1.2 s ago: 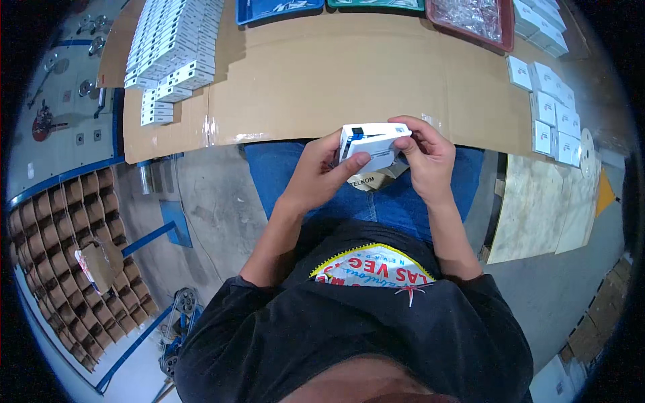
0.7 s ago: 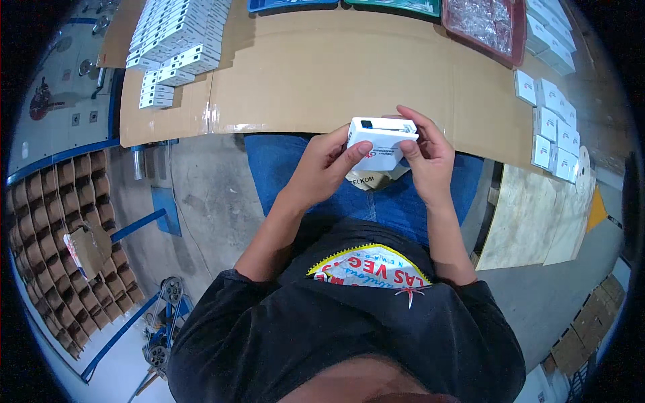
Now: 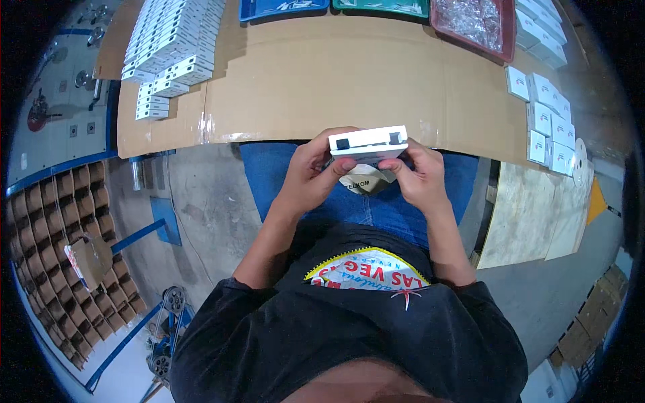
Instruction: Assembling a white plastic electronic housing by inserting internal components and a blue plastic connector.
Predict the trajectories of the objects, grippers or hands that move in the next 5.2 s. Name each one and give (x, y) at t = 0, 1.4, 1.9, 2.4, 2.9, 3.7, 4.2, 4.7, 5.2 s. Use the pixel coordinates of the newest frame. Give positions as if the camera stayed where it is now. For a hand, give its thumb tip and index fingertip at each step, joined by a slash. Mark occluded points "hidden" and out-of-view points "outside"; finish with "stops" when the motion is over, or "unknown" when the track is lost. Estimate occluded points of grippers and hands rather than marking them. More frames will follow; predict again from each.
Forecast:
white plastic electronic housing with lid: (368, 145) (353, 162) (345, 159) (347, 159) (346, 151) (354, 151) (362, 131) (374, 144) (371, 147)
left hand: (356, 163)/(358, 131) (354, 177)/(344, 140) (340, 167)/(333, 137) (338, 173)/(329, 141) (330, 157)/(321, 116) (342, 153)/(346, 138) (336, 143)/(345, 125) (354, 165)/(347, 121) (338, 154)/(340, 129)
right hand: (381, 164)/(383, 139) (370, 168)/(380, 140) (363, 166)/(375, 140) (358, 176)/(377, 148) (361, 171)/(366, 145) (376, 150)/(379, 127) (373, 156)/(381, 129) (377, 163)/(386, 127) (375, 167)/(381, 132)

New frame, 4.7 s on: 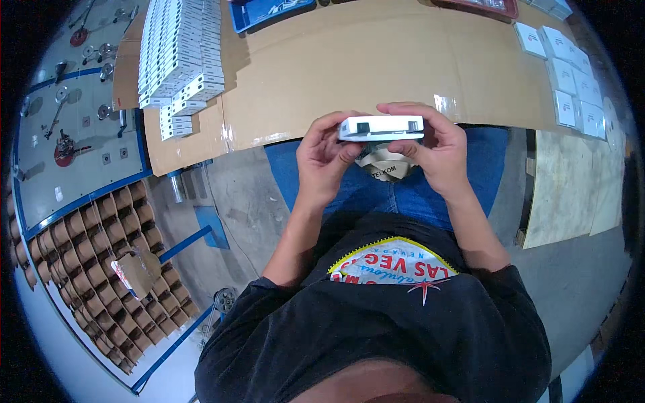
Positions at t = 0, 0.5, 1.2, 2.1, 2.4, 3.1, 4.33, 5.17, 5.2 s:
white plastic electronic housing with lid: (381, 129) (377, 133) (378, 141) (375, 140) (376, 141) (368, 132) (337, 147) (373, 123) (379, 121)
left hand: (363, 154)/(350, 110) (343, 145)/(345, 119) (345, 165)/(343, 121) (341, 153)/(345, 125) (341, 155)/(345, 126) (356, 122)/(356, 104) (284, 133)/(330, 100) (348, 122)/(351, 97) (348, 123)/(350, 96)
right hand: (387, 149)/(390, 110) (384, 154)/(385, 116) (389, 155)/(388, 126) (386, 156)/(385, 129) (387, 156)/(387, 130) (383, 132)/(379, 110) (524, 184)/(462, 194) (380, 146)/(376, 114) (385, 141)/(382, 111)

